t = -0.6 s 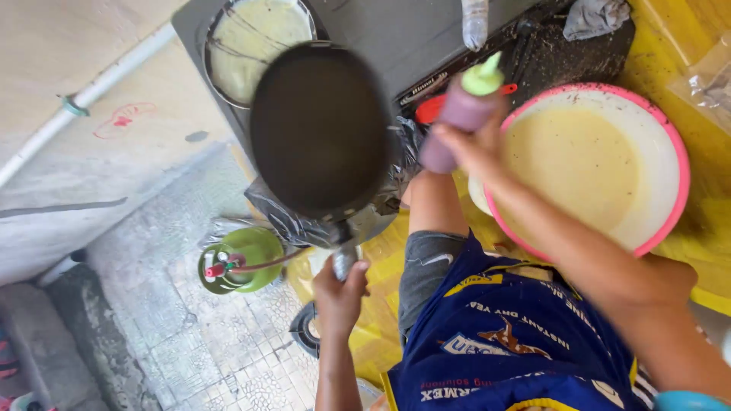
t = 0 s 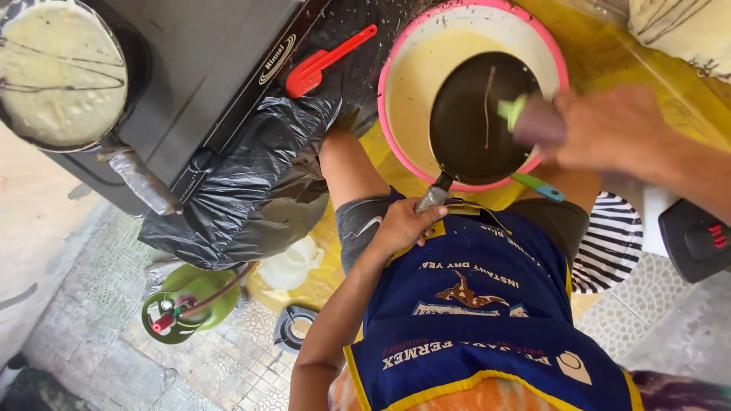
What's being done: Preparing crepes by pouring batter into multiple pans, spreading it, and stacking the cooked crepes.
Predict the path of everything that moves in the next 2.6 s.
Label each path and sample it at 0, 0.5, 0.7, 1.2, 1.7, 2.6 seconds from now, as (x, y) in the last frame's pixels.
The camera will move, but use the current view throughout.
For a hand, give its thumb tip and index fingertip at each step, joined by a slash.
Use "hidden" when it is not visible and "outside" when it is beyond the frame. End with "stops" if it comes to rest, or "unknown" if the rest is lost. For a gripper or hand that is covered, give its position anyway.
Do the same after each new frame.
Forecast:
black frying pan with taped handle: (483, 123) (456, 95) (280, 63) (177, 49) (437, 92) (442, 61)
chocolate squeeze bottle with green cap: (551, 126) (581, 128) (462, 56) (350, 89) (261, 116) (261, 116)
ladle with green and blue handle: (521, 179) (521, 179) (521, 179) (521, 179) (529, 150) (562, 87)
left hand: (445, 206)/(430, 219) (420, 194)/(413, 209) (340, 199)/(335, 208) (324, 245)/(317, 246) (406, 180)/(392, 202) (411, 130)/(401, 158)
right hand: (539, 156)/(564, 120) (546, 142)/(576, 110) (441, 101)/(454, 38) (327, 139)/(331, 121) (568, 167)/(562, 168) (637, 130)/(620, 105)

